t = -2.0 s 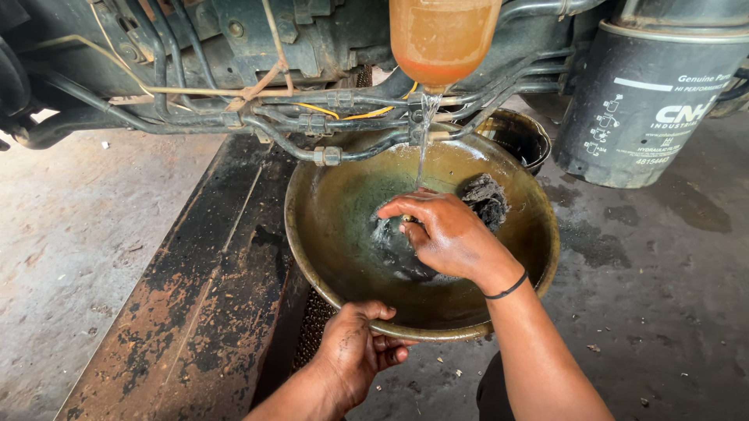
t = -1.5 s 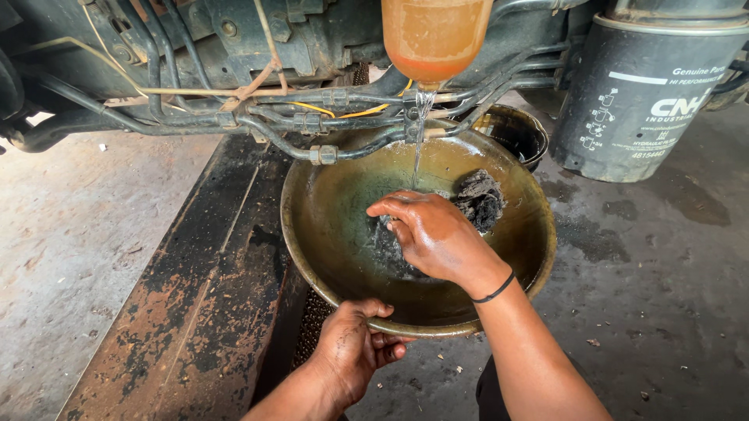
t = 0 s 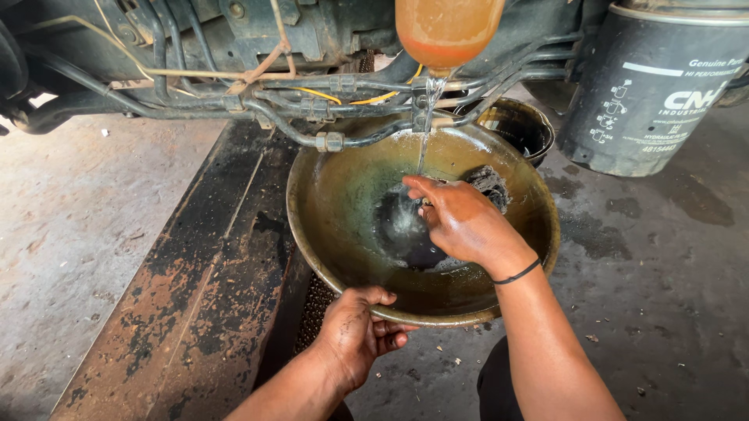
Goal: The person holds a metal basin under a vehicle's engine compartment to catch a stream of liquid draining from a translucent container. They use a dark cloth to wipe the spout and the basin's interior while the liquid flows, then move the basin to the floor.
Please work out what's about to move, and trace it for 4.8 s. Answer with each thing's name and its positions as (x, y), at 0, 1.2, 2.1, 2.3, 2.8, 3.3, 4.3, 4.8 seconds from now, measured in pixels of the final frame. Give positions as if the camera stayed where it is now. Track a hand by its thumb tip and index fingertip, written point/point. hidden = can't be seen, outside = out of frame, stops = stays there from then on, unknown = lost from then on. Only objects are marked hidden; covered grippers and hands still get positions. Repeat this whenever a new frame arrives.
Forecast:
round metal basin: (423, 220) (427, 221) (428, 224) (427, 222) (427, 221) (435, 226) stops
small beige drain plug: (424, 202) hidden hidden hidden hidden (447, 202) (435, 204) (428, 205)
right hand: (429, 217)/(406, 179) (416, 226)/(387, 202) (424, 215)/(404, 181) (433, 223)/(405, 192) (428, 219)/(406, 195) (454, 206)/(435, 185) (437, 213)/(413, 190) (426, 214)/(404, 193)

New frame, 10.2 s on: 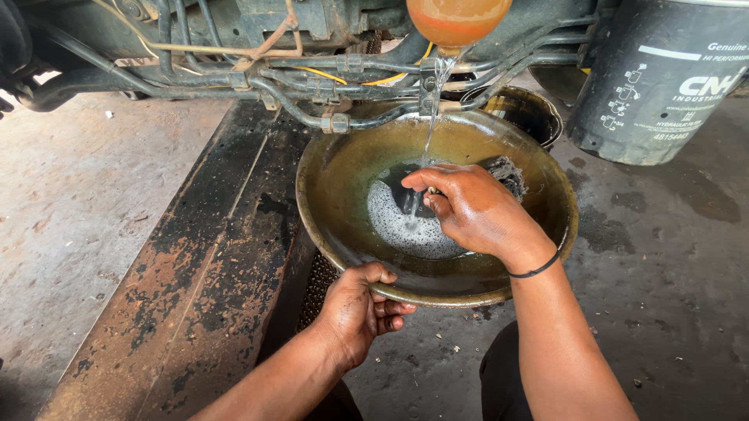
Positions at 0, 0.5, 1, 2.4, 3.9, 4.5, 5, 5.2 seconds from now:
small beige drain plug: (432, 189) (432, 190) (431, 191) (439, 188) (418, 204) hidden hidden hidden
right hand: (429, 202)/(407, 183) (430, 202)/(408, 183) (429, 202)/(408, 185) (434, 199)/(418, 178) (412, 192)/(402, 199) (393, 175)/(386, 184) (406, 165)/(403, 176) (420, 148)/(413, 165)

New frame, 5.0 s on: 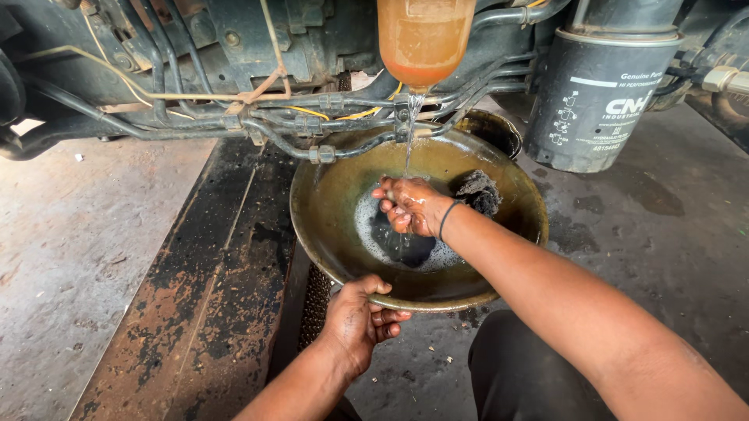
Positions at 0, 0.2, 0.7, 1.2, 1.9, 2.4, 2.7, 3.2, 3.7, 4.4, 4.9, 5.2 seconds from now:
small beige drain plug: hidden hidden hidden hidden (418, 175) (417, 136) (417, 108) (418, 104) (417, 103) (417, 101) (422, 100) (425, 100)
right hand: (384, 186)/(381, 196) (395, 169)/(390, 185) (428, 168)/(412, 163) (424, 157)/(418, 153) (421, 194)/(398, 183) (437, 110)/(433, 101) (431, 104)/(426, 103) (430, 103)/(419, 99) (438, 98)/(408, 99) (431, 90)/(408, 93) stops

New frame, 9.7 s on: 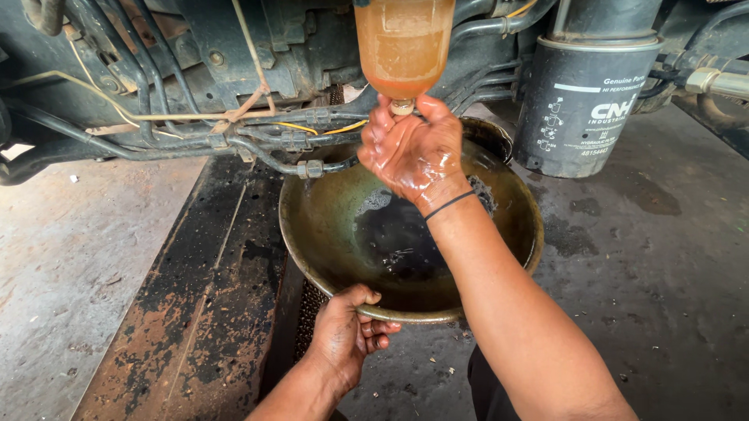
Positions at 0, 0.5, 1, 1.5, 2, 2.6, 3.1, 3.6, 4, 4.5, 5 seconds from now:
round metal basin: (410, 226) (408, 226) (408, 223) (407, 226) (407, 225) (436, 240) (484, 288) (498, 279) (504, 316) (503, 327) (503, 327)
dark cloth: (475, 198) (475, 198) (475, 198) (475, 198) (484, 220) (489, 235) (500, 304) (519, 264) (543, 249) (545, 262) (517, 326)
small beige drain plug: (401, 106) (405, 107) (404, 101) (399, 107) (403, 105) (382, 118) (382, 118) hidden hidden hidden hidden
left hand: (372, 292)/(381, 300) (373, 292)/(378, 300) (371, 290)/(376, 298) (372, 291)/(378, 300) (369, 288)/(374, 298) (380, 298)/(389, 307) (416, 310)/(418, 318) (429, 306)/(433, 314) (440, 342)/(445, 348) (445, 351)/(445, 365) (427, 301)/(421, 309)
right hand: (418, 97)/(385, 101) (407, 85)/(393, 95) (406, 88)/(411, 123) (412, 85)/(392, 113) (407, 116)/(408, 120) (473, 245)/(470, 221) (492, 302)/(484, 296) (498, 255)/(493, 263) (524, 267)/(513, 253) (532, 261)/(527, 276) (526, 348)/(517, 327)

